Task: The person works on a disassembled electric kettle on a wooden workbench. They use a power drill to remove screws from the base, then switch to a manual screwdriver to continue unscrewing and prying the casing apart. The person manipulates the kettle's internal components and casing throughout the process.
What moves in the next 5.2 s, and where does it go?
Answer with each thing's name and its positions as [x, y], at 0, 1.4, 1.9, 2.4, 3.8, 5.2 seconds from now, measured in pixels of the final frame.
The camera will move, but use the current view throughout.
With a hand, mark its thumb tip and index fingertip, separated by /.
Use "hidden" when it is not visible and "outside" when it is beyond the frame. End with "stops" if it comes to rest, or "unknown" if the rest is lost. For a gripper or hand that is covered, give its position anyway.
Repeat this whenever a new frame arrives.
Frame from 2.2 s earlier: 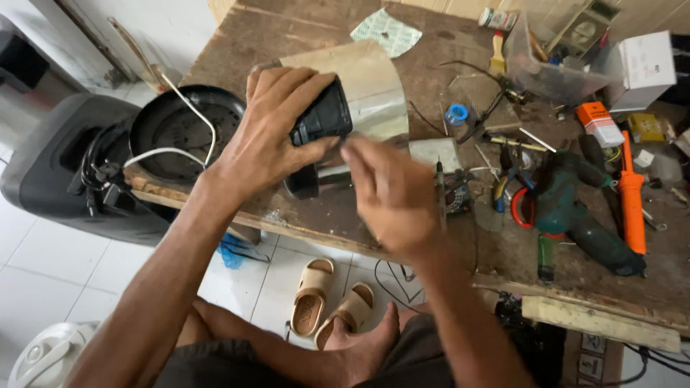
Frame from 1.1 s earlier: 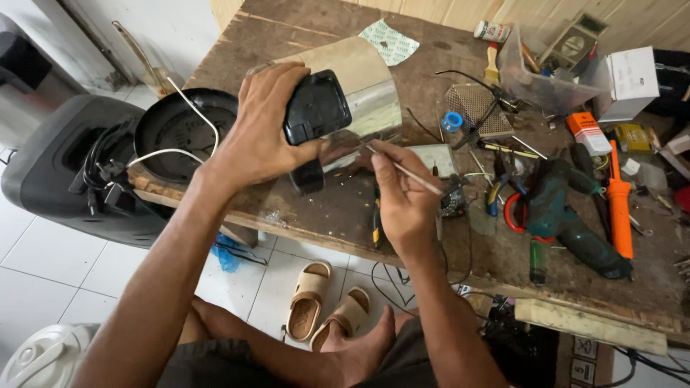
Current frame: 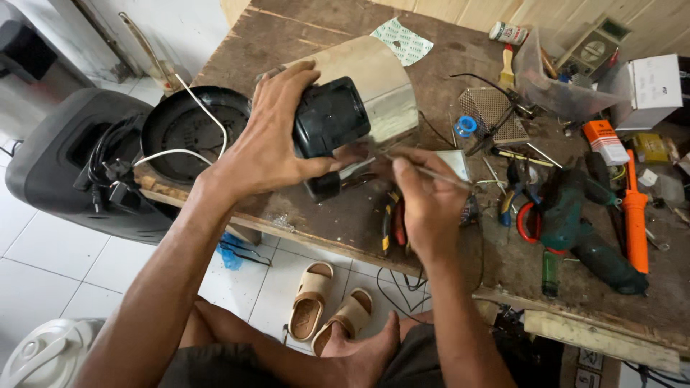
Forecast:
black plastic hinge cover: [331, 116] [342, 116] [350, 116] [352, 113] [339, 108] [342, 119]
thin metal screwdriver: [426, 171] [279, 243] [297, 241] [315, 239] [405, 163] [428, 146]
left hand: [345, 164]/[319, 72] [324, 129]/[330, 84] [343, 143]/[336, 89] [331, 141]/[339, 85] [344, 148]/[329, 80] [359, 157]/[334, 85]
right hand: [399, 163]/[394, 154] [296, 185]/[298, 167] [330, 187]/[318, 166] [322, 182]/[315, 165] [382, 157]/[373, 148] [401, 143]/[394, 132]

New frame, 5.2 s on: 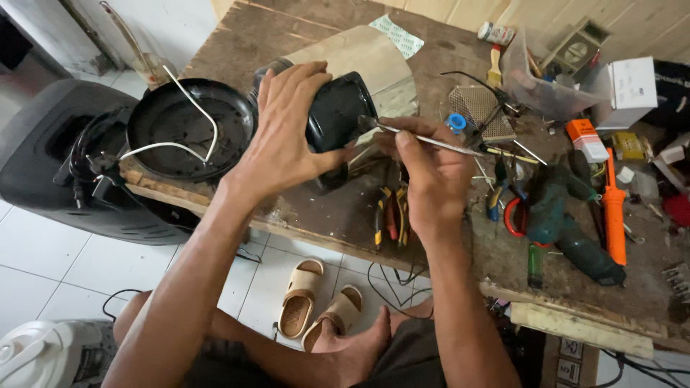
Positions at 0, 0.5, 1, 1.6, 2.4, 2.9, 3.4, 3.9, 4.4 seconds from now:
black plastic hinge cover: [341, 111] [343, 119] [356, 115] [349, 133] [339, 145] [353, 141] [348, 128] [341, 128] [343, 131]
thin metal screwdriver: [426, 139] [437, 172] [441, 137] [426, 147] [408, 143] [440, 150] [419, 141] [397, 132] [403, 130]
left hand: [357, 150]/[333, 78] [356, 155]/[336, 85] [364, 151]/[345, 94] [340, 171]/[342, 109] [350, 169]/[337, 133] [371, 113]/[365, 103] [345, 161]/[336, 85] [330, 162]/[331, 84] [329, 169]/[332, 89]
right hand: [399, 136]/[392, 125] [415, 163]/[406, 153] [408, 134]/[398, 126] [385, 140]/[384, 132] [376, 141]/[380, 137] [410, 158]/[408, 141] [372, 137]/[369, 136] [366, 137]/[364, 134] [368, 138]/[367, 140]

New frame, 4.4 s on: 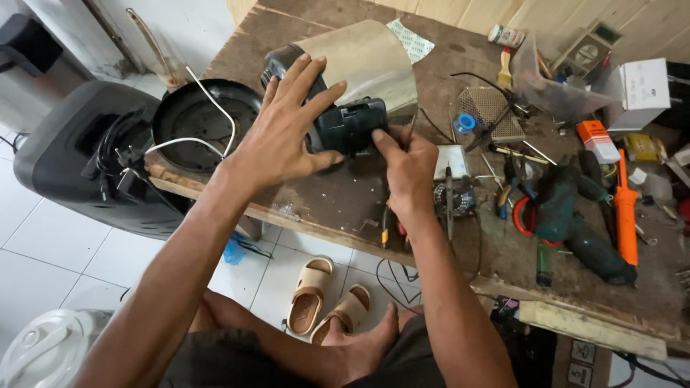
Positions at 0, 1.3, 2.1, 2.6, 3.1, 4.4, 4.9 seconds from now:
stainless steel kettle with black lid: [345, 78] [344, 78] [346, 88] [347, 87] hidden [341, 92] [339, 90]
black plastic hinge cover: [354, 125] [355, 119] [463, 139] [472, 157] [580, 160] hidden hidden
thin metal screwdriver: [412, 124] hidden [487, 151] [494, 171] [604, 177] [325, 149] [370, 131]
left hand: [340, 161]/[344, 84] [341, 143]/[336, 89] [307, 155]/[320, 86] [306, 129]/[315, 88] unknown
right hand: [378, 133]/[377, 134] [376, 109]/[402, 135] [458, 161]/[463, 161] [467, 180]/[476, 162] [572, 179]/[572, 183] [337, 146]/[337, 133] [387, 122]/[387, 124]

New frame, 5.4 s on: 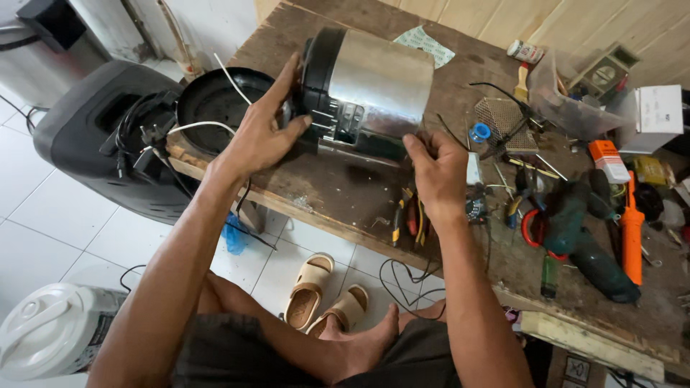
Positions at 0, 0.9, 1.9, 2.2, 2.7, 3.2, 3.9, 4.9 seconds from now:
stainless steel kettle with black lid: [367, 92] [365, 97] [369, 103] [370, 102] [371, 97] [365, 94] [379, 97] [391, 91]
thin metal screwdriver: [409, 129] [439, 126] hidden hidden [440, 124] [440, 122] hidden [372, 129]
left hand: [302, 120]/[299, 53] [297, 109]/[303, 86] [301, 132]/[307, 110] [297, 131]/[296, 101] [290, 98]/[291, 101] [276, 92]/[274, 91] [313, 98]/[284, 96] [363, 156]/[364, 82]
right hand: [409, 137]/[425, 160] [406, 145]/[412, 151] [419, 136]/[423, 141] [417, 137]/[421, 141] [419, 134]/[422, 135] [411, 132]/[416, 135] [434, 131]/[437, 137] [381, 131]/[378, 125]

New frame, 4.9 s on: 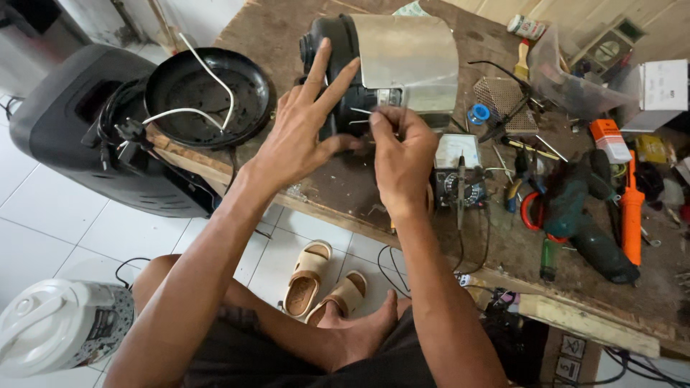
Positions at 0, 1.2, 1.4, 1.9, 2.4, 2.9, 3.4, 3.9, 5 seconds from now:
stainless steel kettle with black lid: [386, 70] [397, 74] [394, 73] [393, 72] [399, 65] [399, 71] [397, 65] [397, 59] [408, 53]
thin metal screwdriver: [367, 112] [343, 146] [340, 146] [437, 149] hidden hidden hidden hidden hidden
yellow and black long-nose pliers: [397, 200] [397, 200] [397, 200] [397, 200] [397, 200] [397, 200] [407, 190] [401, 175] [392, 125]
left hand: [358, 142]/[357, 61] [323, 145]/[364, 72] [336, 143]/[363, 70] [374, 141]/[364, 66] [372, 143]/[367, 52] [379, 142]/[372, 58] [364, 140]/[369, 58] [378, 127]/[372, 45] [388, 114]/[387, 35]
right hand: [376, 114]/[373, 107] [369, 122]/[362, 123] [360, 130]/[361, 125] [440, 165]/[434, 156] [518, 226]/[515, 217] [502, 203]/[504, 190] [399, 199]/[410, 199] [385, 193]/[398, 181] [378, 169]/[391, 151]

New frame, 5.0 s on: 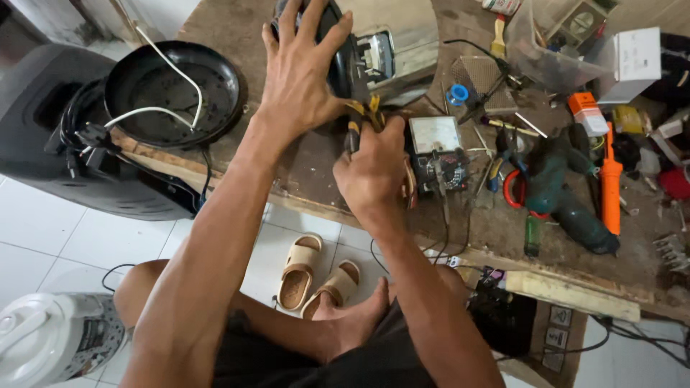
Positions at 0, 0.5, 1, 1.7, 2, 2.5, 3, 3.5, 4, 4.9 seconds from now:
stainless steel kettle with black lid: [372, 38] [378, 41] [388, 41] [377, 38] [377, 41] [374, 49] [376, 46] [382, 26] [369, 48] [379, 36]
yellow and black long-nose pliers: [362, 113] [372, 121] [388, 117] [398, 103] [392, 103] [398, 91] [410, 60] [387, 108] [389, 103] [403, 95]
left hand: [358, 102]/[348, 20] [371, 98]/[367, 22] [375, 114]/[375, 29] [349, 95]/[331, 89] [336, 107]/[330, 107] [328, 110]/[323, 120] [328, 116]/[327, 123] [326, 113]/[324, 120] [322, 122]/[320, 126] [325, 128]/[324, 134]
right hand: [353, 160]/[365, 140] [373, 164]/[380, 144] [377, 170]/[387, 135] [403, 135]/[398, 117] [412, 139]/[399, 119] [414, 127]/[412, 111] [413, 128]/[406, 114] [410, 143]/[413, 133] [409, 150]/[404, 127] [403, 153]/[404, 136]

